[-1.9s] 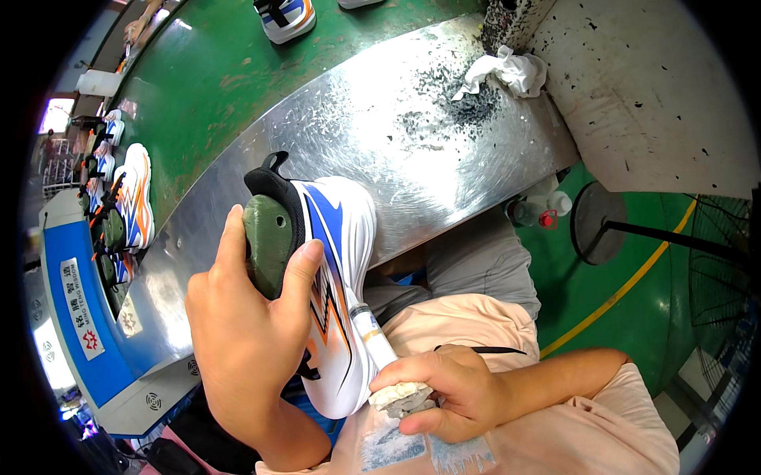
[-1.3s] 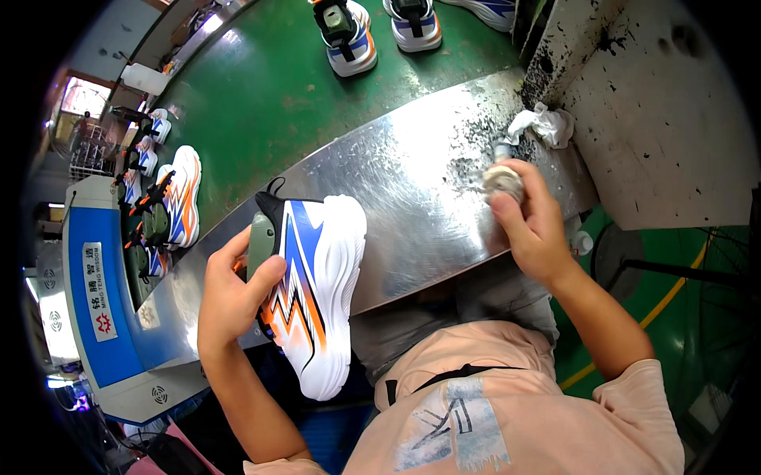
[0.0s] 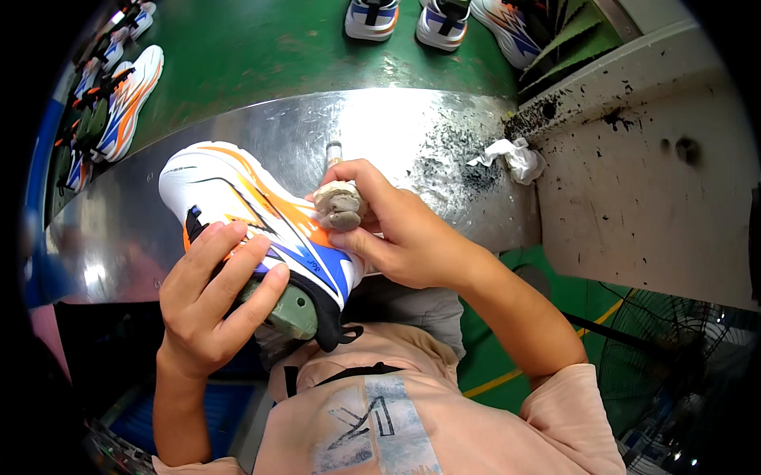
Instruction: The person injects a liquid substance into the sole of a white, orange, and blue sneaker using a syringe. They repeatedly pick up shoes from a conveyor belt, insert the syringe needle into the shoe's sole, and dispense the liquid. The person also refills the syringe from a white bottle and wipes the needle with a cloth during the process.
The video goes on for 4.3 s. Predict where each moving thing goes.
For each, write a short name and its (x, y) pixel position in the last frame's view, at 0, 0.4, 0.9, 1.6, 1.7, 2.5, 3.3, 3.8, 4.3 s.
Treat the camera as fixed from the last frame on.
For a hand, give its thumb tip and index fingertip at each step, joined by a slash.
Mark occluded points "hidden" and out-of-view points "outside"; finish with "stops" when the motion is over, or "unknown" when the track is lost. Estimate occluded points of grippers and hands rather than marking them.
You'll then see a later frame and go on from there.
white, orange and blue sneaker: (262, 232) (265, 240) (216, 183) (264, 248) (260, 249) (142, 205) stops
syringe with taped grips: (338, 190) (329, 194) (443, 178) (509, 194) (510, 194) (531, 259) (489, 206) (499, 312) hidden
crumpled white cloth: (512, 159) (512, 159) (512, 159) (512, 159) (512, 159) (511, 154) (496, 169) hidden hidden
left hand: (259, 291)/(273, 271) (257, 288)/(271, 273) (180, 216)/(164, 142) (243, 284)/(200, 214) (237, 288)/(191, 221) (491, 153)/(493, 145) (495, 144)/(488, 157) (520, 128)/(519, 104) (605, 242)/(658, 148)
right hand: (338, 237)/(323, 188) (330, 237)/(320, 187) (414, 220)/(425, 169) (547, 193)/(521, 184) (549, 193)/(521, 187) (521, 266)/(531, 245) (494, 205)/(480, 201) (491, 316)/(498, 309) (478, 274)/(492, 274)

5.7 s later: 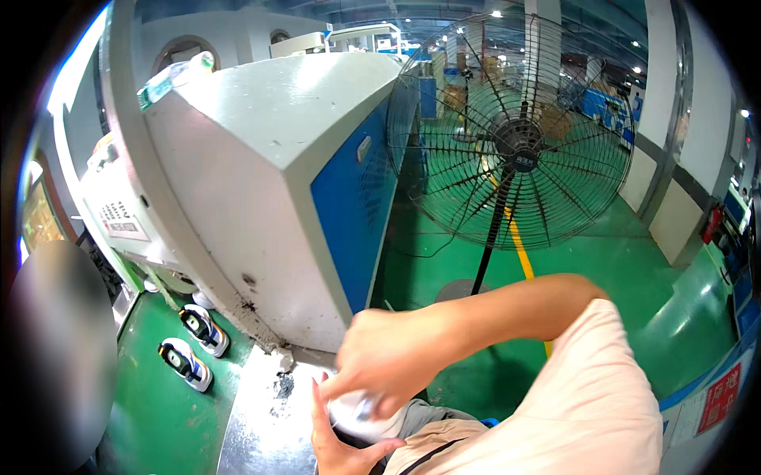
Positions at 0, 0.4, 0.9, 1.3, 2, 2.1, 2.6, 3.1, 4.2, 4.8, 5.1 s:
syringe with taped grips: hidden (281, 408) (265, 418) (274, 408) (350, 426) (348, 428) (332, 438) (341, 445) (353, 457) (349, 455) (333, 456)
white plastic bottle: (363, 416) outside (238, 459) (254, 449) (257, 461) (248, 467) (248, 467) (248, 467) (248, 467) (248, 467) (237, 468)
left hand: (394, 442)/(308, 387) outside (259, 458)/(197, 444) (274, 451)/(219, 430) (331, 461)/(307, 445) (346, 457)/(337, 453) (329, 438)/(336, 431) (321, 453)/(330, 441) (308, 466)/(317, 454) (313, 465)/(325, 451) outside/(274, 456)
right hand: (380, 406)/(345, 388) (295, 418)/(273, 404) (272, 423)/(266, 414) (283, 416)/(274, 405) (351, 428)/(346, 422) (345, 426)/(344, 422) (344, 432)/(354, 430) (357, 444)/(371, 445) (383, 454)/(402, 451) (375, 451)/(378, 455) (339, 464)/(338, 463)

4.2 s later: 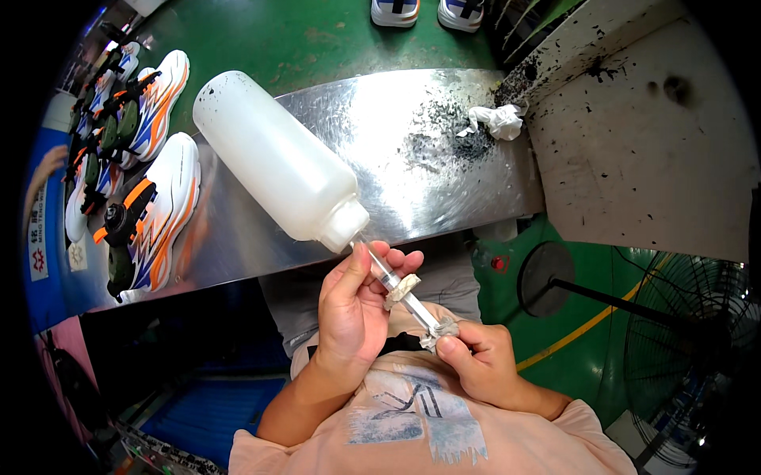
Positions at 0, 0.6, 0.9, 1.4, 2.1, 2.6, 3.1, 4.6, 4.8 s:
syringe with taped grips: (402, 291) (405, 288) (388, 263) hidden hidden (532, 287) (539, 281) (480, 111) (498, 120)
white plastic bottle: (279, 160) (279, 160) (264, 148) (484, 327) (551, 303) (517, 255) (516, 246) (540, 243) (540, 243)
crumpled white cloth: (495, 121) (495, 121) (495, 121) (495, 121) hidden hidden hidden (458, 99) (451, 97)
left hand: (352, 245)/(384, 249) (358, 248)/(391, 250) (304, 225)/(335, 189) (527, 338)/(630, 217) (638, 226)/(681, 172) (664, 231)/(706, 175) (611, 222)/(665, 180) (453, 101)/(452, 105) (433, 82)/(432, 88)
right hand: (435, 341)/(444, 356) (436, 334)/(425, 326) (384, 287)/(377, 268) (558, 386)/(648, 281) (549, 311)/(564, 302) (513, 262)/(526, 256) (523, 256)/(533, 247) (469, 110)/(472, 106) (483, 123)/(488, 127)

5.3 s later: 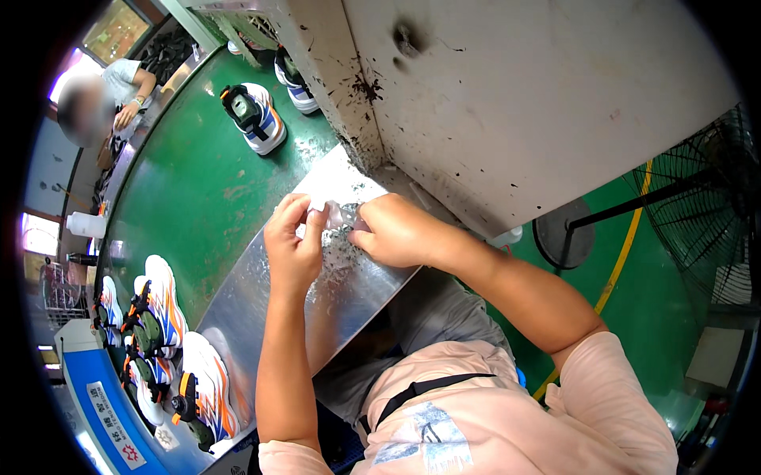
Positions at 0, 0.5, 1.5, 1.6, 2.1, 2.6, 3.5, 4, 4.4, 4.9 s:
white, orange and blue sneaker: (206, 392) (206, 392) (206, 392) (206, 392) (206, 392) (206, 392) (208, 383) (219, 373) (218, 373) (210, 384)
syringe with taped grips: (350, 217) (372, 215) (420, 267) (412, 270) (249, 373) (233, 374) (233, 281) (170, 249) (182, 231) (375, 230)
crumpled white cloth: (321, 208) (326, 188) (359, 198) stops
left hand: (321, 208)/(323, 204) (317, 183)/(319, 204) (325, 222)/(314, 198) (328, 241)/(320, 217) (196, 383)/(199, 368) (189, 385)/(198, 372) (197, 394)/(178, 388) (223, 402)/(181, 394) (215, 402)/(179, 397) (206, 404)/(177, 396)
right hand: (357, 236)/(369, 234) (380, 237)/(392, 235) (395, 251)/(393, 266) (383, 258)/(381, 273) (228, 374)/(235, 366) (240, 388)/(232, 367) (249, 302)/(221, 271) (181, 266)/(172, 249) (194, 249)/(184, 236) (401, 258)/(403, 224)

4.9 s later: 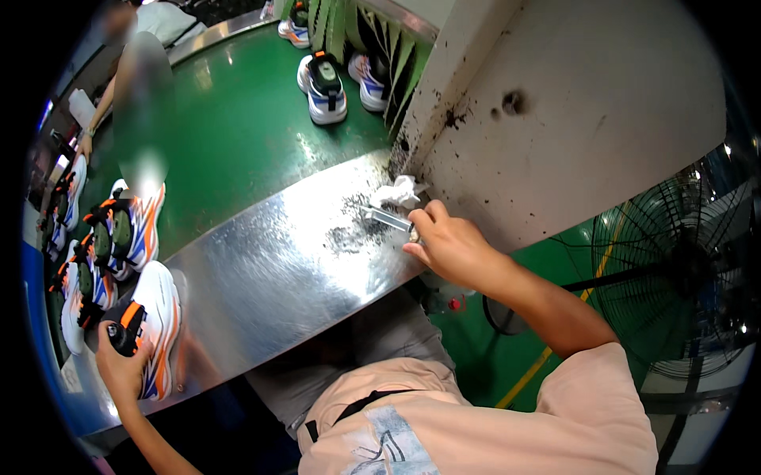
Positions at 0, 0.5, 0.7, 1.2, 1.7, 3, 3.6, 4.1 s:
white, orange and blue sneaker: (147, 329) (220, 301) (223, 302) (243, 298) (255, 350) (236, 347) (242, 344) (248, 349)
syringe with taped grips: (396, 222) (414, 258) (417, 264) (382, 278) (377, 263) (166, 321) (174, 328) (240, 320)
left hand: (142, 346)/(112, 324) (189, 308)/(171, 277) (204, 296)/(183, 276) (219, 330)/(199, 295) (239, 391)/(233, 391) (257, 384)/(245, 376) (261, 385)/(248, 377) (261, 396)/(250, 395)
right hand: (410, 251)/(419, 225) (415, 232)/(402, 235) (462, 255)/(398, 240) (398, 338)/(370, 260) (395, 326)/(373, 244) (105, 221)/(164, 316) (164, 347)/(187, 315) (219, 232)/(245, 318)

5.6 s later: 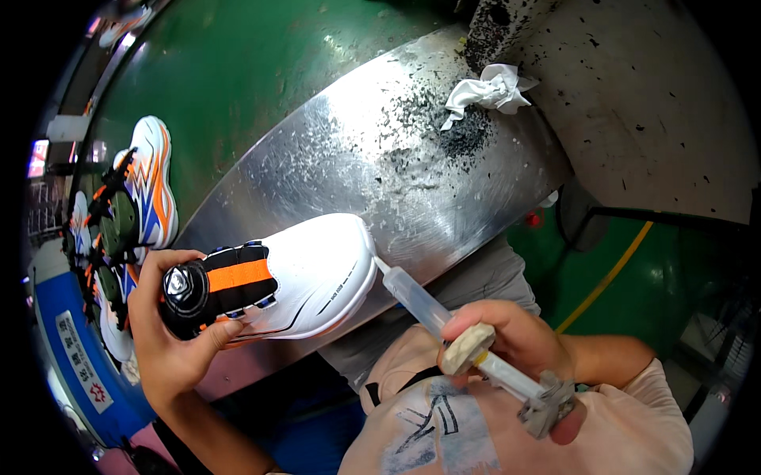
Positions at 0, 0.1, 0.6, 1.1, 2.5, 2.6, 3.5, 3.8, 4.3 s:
white, orange and blue sneaker: (279, 283) (270, 282) (273, 6) (282, 7) stops
white, orange and blue sneaker: (146, 188) (146, 188) (146, 188) (146, 185) (293, 316) (295, 316) (308, 309) (288, 320) (277, 335)
syringe with taped grips: (466, 344) (459, 349) (443, 218) (458, 232) (204, 368) (142, 375) (173, 373) (262, 391) (377, 408)
left hand: (243, 323)/(192, 263) (233, 315)/(189, 252) (255, 17)/outside (137, 213)/(112, 214) (321, 395)/(314, 383) (320, 402)/(312, 383) (322, 411)/(317, 392) (319, 399)/(317, 389) (307, 392)/(299, 383)
right hand: (555, 451)/(435, 312) (540, 456)/(431, 318) (440, 334)/(423, 203) (456, 340)/(444, 225) unknown

